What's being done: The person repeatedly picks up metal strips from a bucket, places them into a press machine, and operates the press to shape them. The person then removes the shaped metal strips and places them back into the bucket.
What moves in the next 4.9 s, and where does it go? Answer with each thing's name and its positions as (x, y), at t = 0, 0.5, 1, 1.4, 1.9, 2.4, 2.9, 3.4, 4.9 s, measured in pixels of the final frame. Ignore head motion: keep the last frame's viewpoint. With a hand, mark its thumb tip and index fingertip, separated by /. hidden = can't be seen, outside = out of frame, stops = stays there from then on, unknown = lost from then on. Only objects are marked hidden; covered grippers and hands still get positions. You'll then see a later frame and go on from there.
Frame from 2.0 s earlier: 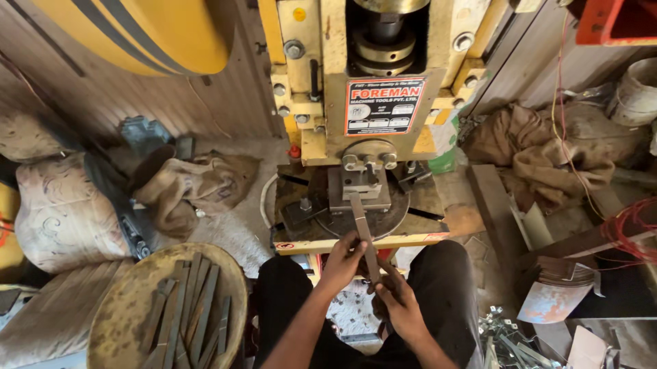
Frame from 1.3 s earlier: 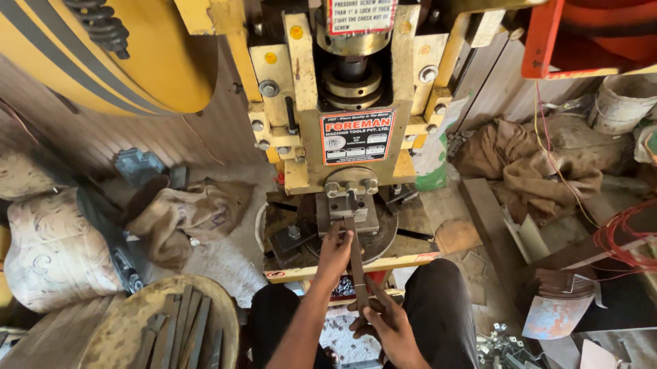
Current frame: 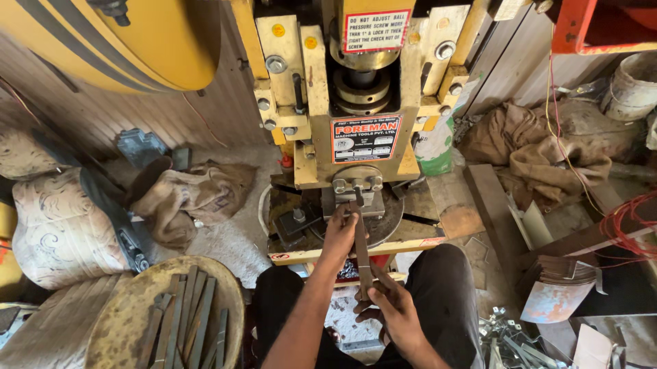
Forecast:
flat metal strip: (362, 253) (392, 295) (365, 242) (359, 250) (360, 252) (361, 254) (342, 269) outside hidden
left hand: (356, 215)/(358, 212) (378, 278)/(386, 264) (368, 246)/(364, 243) (357, 216)/(354, 213) (357, 216)/(352, 210) (356, 217)/(355, 213) (346, 252)/(347, 244) outside (367, 258)/(366, 253)
right hand: (371, 290)/(369, 266) (412, 311)/(391, 291) (380, 286)/(374, 266) (368, 293)/(367, 264) (369, 289)/(367, 263) (368, 288)/(366, 260) (346, 328)/(338, 303) (352, 309)/(343, 300) (385, 300)/(382, 282)

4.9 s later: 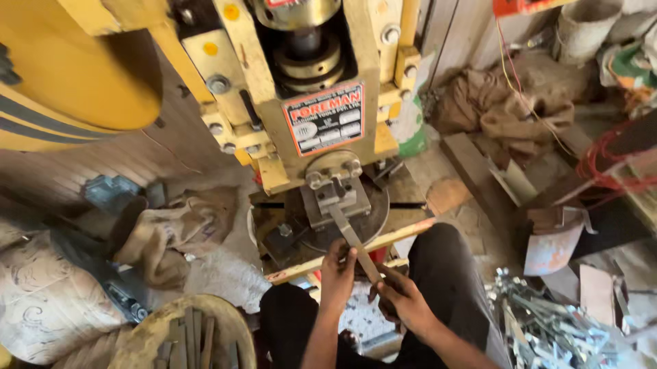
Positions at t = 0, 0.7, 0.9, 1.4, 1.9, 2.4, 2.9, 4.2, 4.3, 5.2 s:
flat metal strip: (355, 244) (349, 246) (349, 244) (351, 248) (363, 287) (350, 243) (347, 244) (295, 297) (265, 337) hidden
left hand: (357, 247)/(356, 242) (341, 214)/(338, 206) (341, 212)/(337, 205) (340, 211)/(329, 209) (371, 267)/(367, 261) (341, 213)/(339, 217) (338, 207)/(337, 208) (298, 276)/(298, 272) (266, 314)/(264, 307) (169, 351)/(156, 348)
right hand: (382, 285)/(376, 267) (364, 288)/(360, 261) (365, 286)/(359, 259) (368, 280)/(359, 262) (406, 265)/(385, 266) (365, 284)/(361, 256) (361, 282)/(356, 253) (344, 318)/(331, 304) (341, 316)/(330, 303) (356, 288)/(346, 284)

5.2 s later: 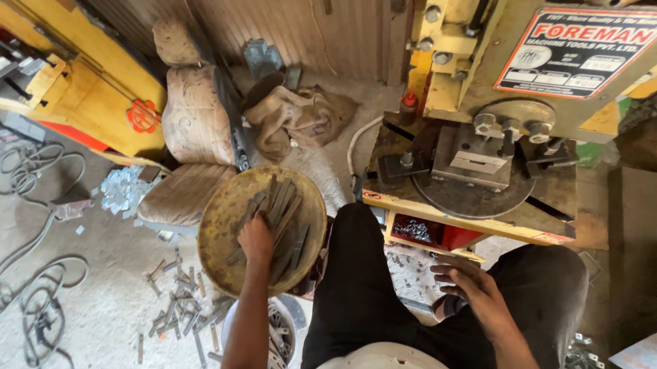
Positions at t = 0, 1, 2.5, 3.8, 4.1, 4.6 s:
flat metal strip: (257, 217) (476, 222) (471, 245) (471, 218) (469, 218) (459, 223)
left hand: (269, 223)/(262, 215) (480, 200)/(474, 203) (485, 216)/(504, 195) (481, 176)/(479, 175) (477, 177)/(474, 177) (471, 185)/(472, 188)
right hand: (454, 271)/(442, 261) (476, 269)/(485, 241) (474, 252)/(462, 245) (474, 254)/(485, 224) (467, 253)/(477, 223) (456, 252)/(446, 242)

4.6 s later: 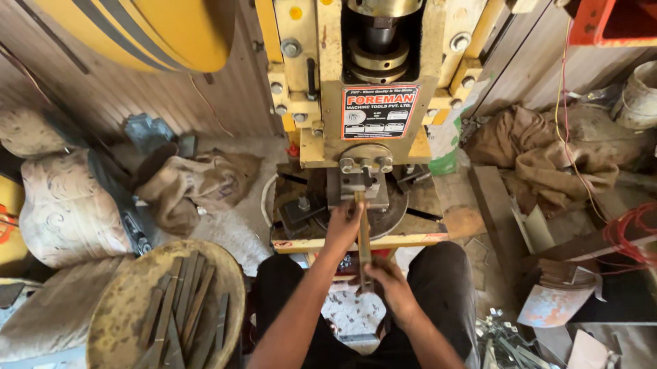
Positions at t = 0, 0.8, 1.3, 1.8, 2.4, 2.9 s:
flat metal strip: hidden hidden (173, 291) (335, 242) (381, 238) (376, 239)
left hand: (363, 204)/(366, 206) (186, 325)/(173, 324) (181, 289)/(176, 287) (346, 255)/(342, 250) (382, 227)/(383, 230) (375, 213)/(376, 211)
right hand: (366, 267)/(358, 259) (339, 285)/(336, 279) (348, 291)/(342, 289) (361, 286)/(356, 268) (386, 289)/(387, 268) (383, 285)/(386, 259)

